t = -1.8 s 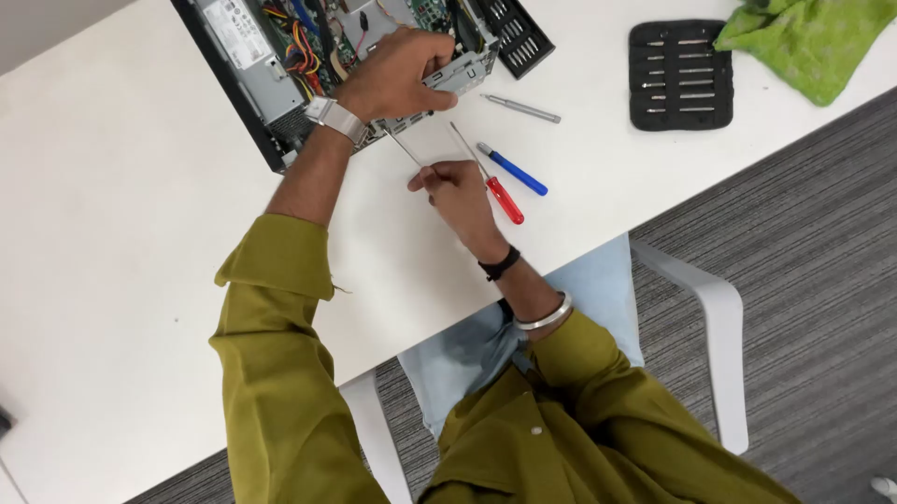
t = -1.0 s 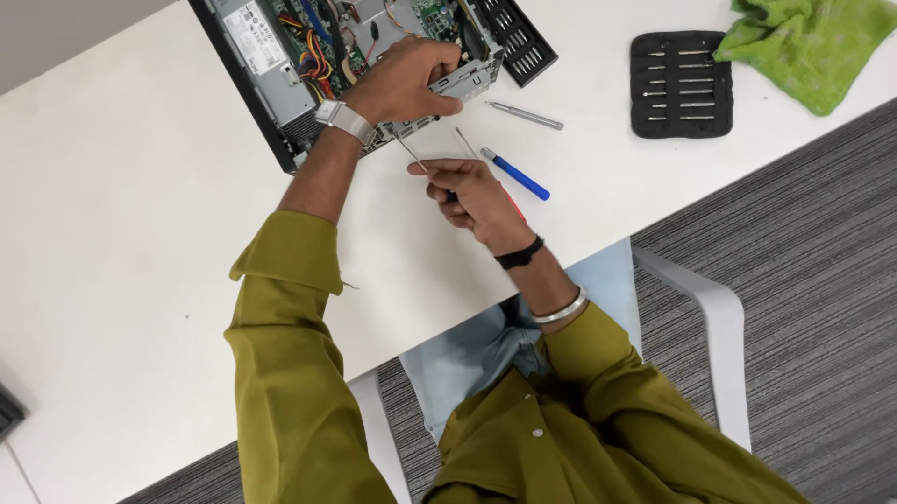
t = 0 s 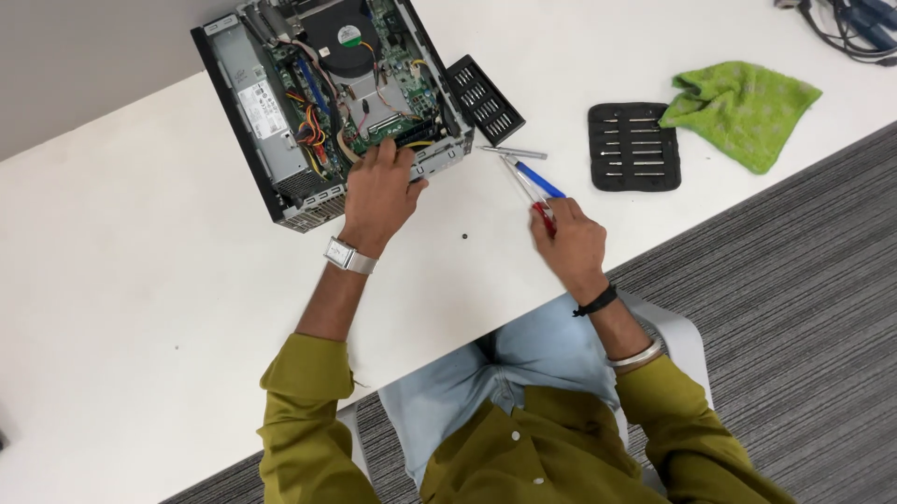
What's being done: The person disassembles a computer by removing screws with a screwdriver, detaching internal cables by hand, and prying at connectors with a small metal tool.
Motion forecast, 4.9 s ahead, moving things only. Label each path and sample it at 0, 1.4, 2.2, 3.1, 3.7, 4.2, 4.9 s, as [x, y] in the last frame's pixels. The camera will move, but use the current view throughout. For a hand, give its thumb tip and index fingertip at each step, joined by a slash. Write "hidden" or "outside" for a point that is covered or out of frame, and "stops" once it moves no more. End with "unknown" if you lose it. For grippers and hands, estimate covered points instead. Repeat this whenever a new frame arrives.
open desktop computer case: [334, 92] [345, 151] [351, 157] [346, 173] stops
teal-handled screwdriver: [533, 197] [505, 226] [513, 169] [487, 176] stops
red-handled screwdriver: [537, 204] [511, 169] stops
blue pry tool: [538, 179] [521, 123] stops
small black screw: [464, 235] [495, 202] stops
left hand: [426, 185]/[407, 159] [430, 281]/[412, 257] [444, 286]/[423, 269] [474, 289]/[445, 277] [472, 289]/[438, 275] [479, 285]/[438, 271] [479, 281]/[439, 264]
right hand: [534, 212]/[549, 206] [509, 219]/[509, 212] [519, 201]/[529, 181] [501, 231]/[497, 222] [570, 194]/[567, 186] [526, 203]/[529, 198] [551, 198]/[552, 189]

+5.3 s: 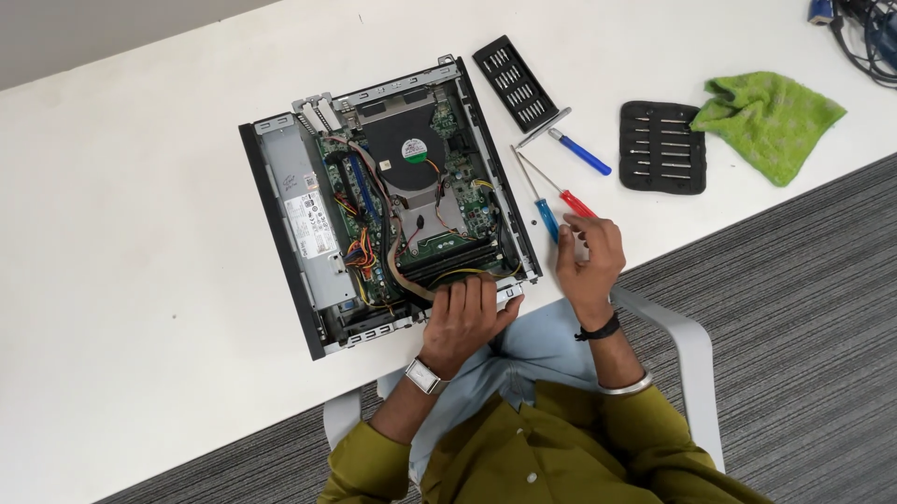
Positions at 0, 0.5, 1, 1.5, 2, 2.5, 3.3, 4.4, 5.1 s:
blue pry tool: [580, 151] [580, 151] [578, 153] [571, 214] [573, 225] [573, 229] [578, 238] [554, 179] [551, 180]
left hand: [519, 294]/[477, 277] [518, 294]/[476, 277] [520, 295]/[476, 279] [518, 294]/[473, 278] [520, 297]/[476, 278] [513, 292]/[478, 278] [499, 289]/[480, 266] [506, 296]/[495, 283] [509, 299]/[497, 284]
right hand: [565, 226]/[568, 216] [580, 216]/[590, 201] [589, 168]/[597, 151] [588, 214]/[595, 210] [593, 222]/[599, 219] [586, 223]/[594, 222] [613, 233]/[611, 231] [573, 203]/[579, 199] [555, 157]/[535, 141]

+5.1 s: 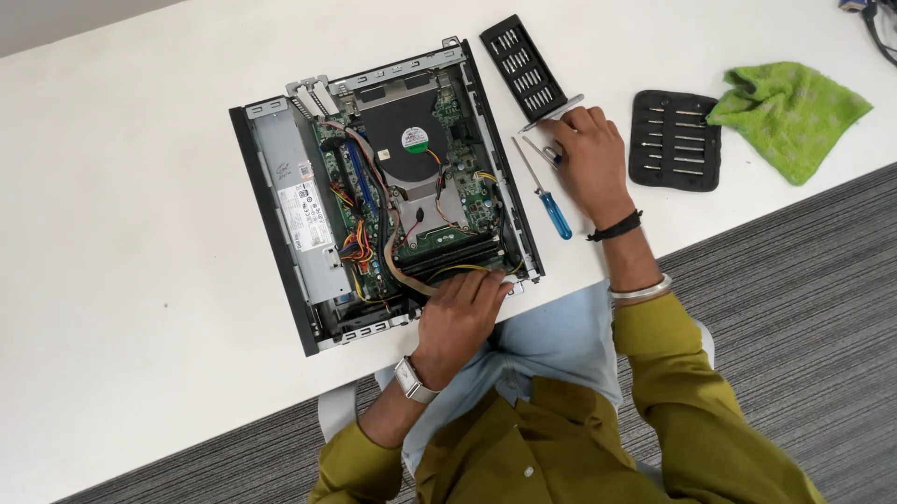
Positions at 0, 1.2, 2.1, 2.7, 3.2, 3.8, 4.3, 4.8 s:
silver precision screwdriver: [555, 113] [564, 201] [552, 200] [551, 227] [490, 285] [516, 301] [524, 305] [520, 309]
left hand: [509, 292]/[498, 276] [512, 290]/[501, 272] [512, 290]/[502, 273] [492, 278]/[481, 248] [480, 281]/[481, 258] [480, 282]/[478, 268] stops
right hand: [562, 143]/[542, 125] [565, 210]/[562, 204] [564, 213]/[554, 200] [560, 236]/[559, 230] [503, 291]/[495, 282] [514, 301]/[518, 286] [511, 304]/[532, 272] [506, 311]/[515, 289]

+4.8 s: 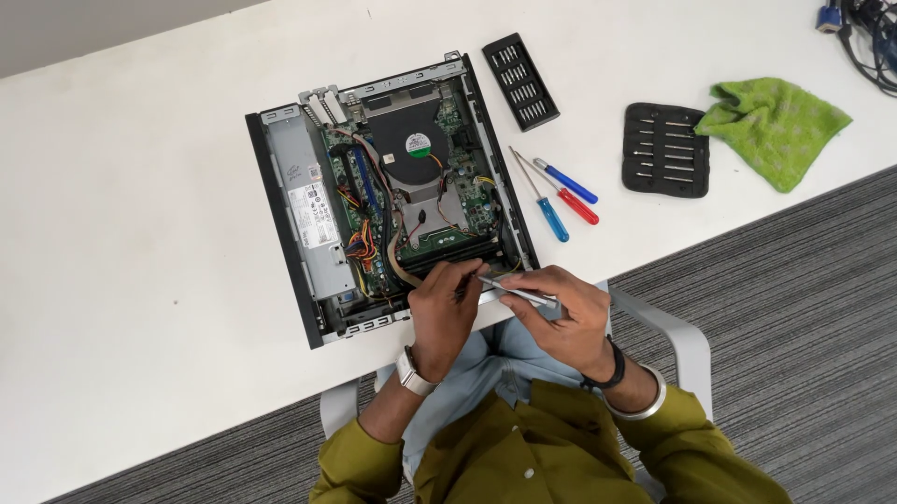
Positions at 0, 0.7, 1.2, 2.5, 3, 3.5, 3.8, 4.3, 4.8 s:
silver precision screwdriver: [520, 293] [490, 286] [523, 284] [545, 222] [515, 202] [506, 190] stops
left hand: [477, 272]/[476, 260] [474, 272]/[478, 261] [479, 274]/[481, 258] [481, 268]/[462, 232] [484, 268]/[473, 245] [488, 267]/[474, 276] stops
right hand: [503, 298]/[514, 276] [490, 300]/[501, 289] [506, 289]/[525, 271] [548, 221]/[554, 207] [503, 193]/[509, 187] [489, 189]/[499, 185] [481, 191]/[491, 186] stops

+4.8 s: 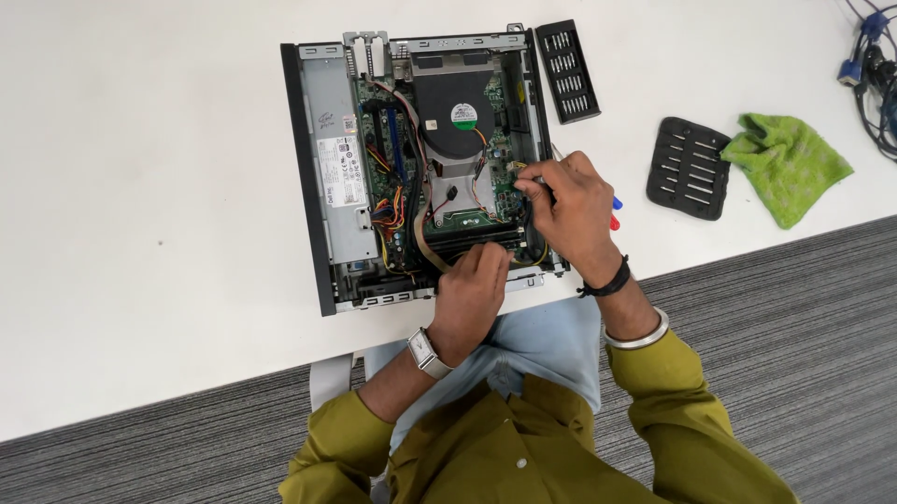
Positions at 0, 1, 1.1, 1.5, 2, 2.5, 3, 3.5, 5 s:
left hand: [513, 257]/[496, 263] [513, 257]/[499, 264] [514, 257]/[498, 264] [514, 256]/[498, 263] [521, 191]/[515, 165] [523, 181]/[524, 174] [532, 177]/[530, 169] [509, 184]/[526, 174] [538, 190]/[529, 171]
right hand: [516, 181]/[525, 178] [518, 182]/[528, 182] [517, 182]/[528, 180] [518, 181]/[527, 179] [528, 183]/[534, 171] [537, 180]/[542, 168] [536, 173]/[554, 167] [550, 182]/[548, 156] [557, 182]/[555, 164]

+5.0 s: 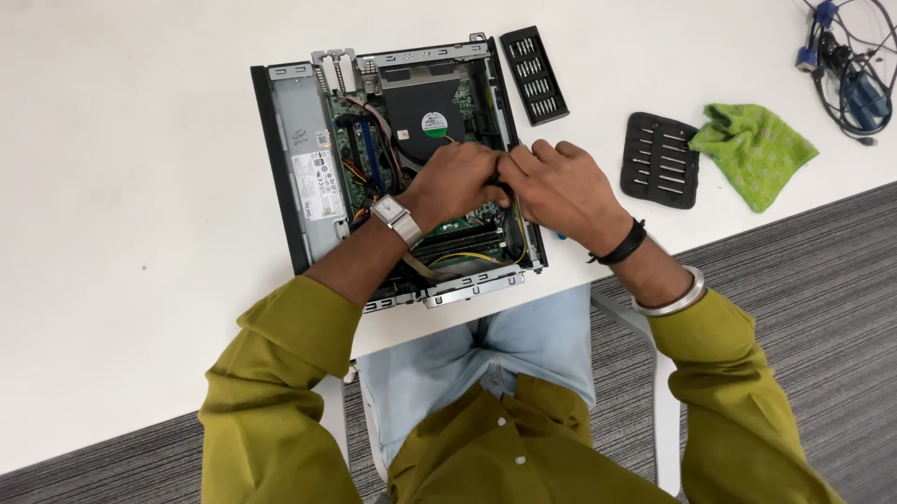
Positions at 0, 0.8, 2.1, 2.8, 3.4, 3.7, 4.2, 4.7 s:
left hand: [503, 194]/[491, 177] [490, 182]/[489, 177] [436, 80]/[416, 64] [452, 163]/[435, 86] [348, 38]/[345, 11] [343, 45]/[342, 29] [329, 70]/[334, 67] [364, 110]/[362, 87]
right hand: [517, 184]/[512, 167] [504, 179]/[516, 172] [513, 184]/[511, 188] stops

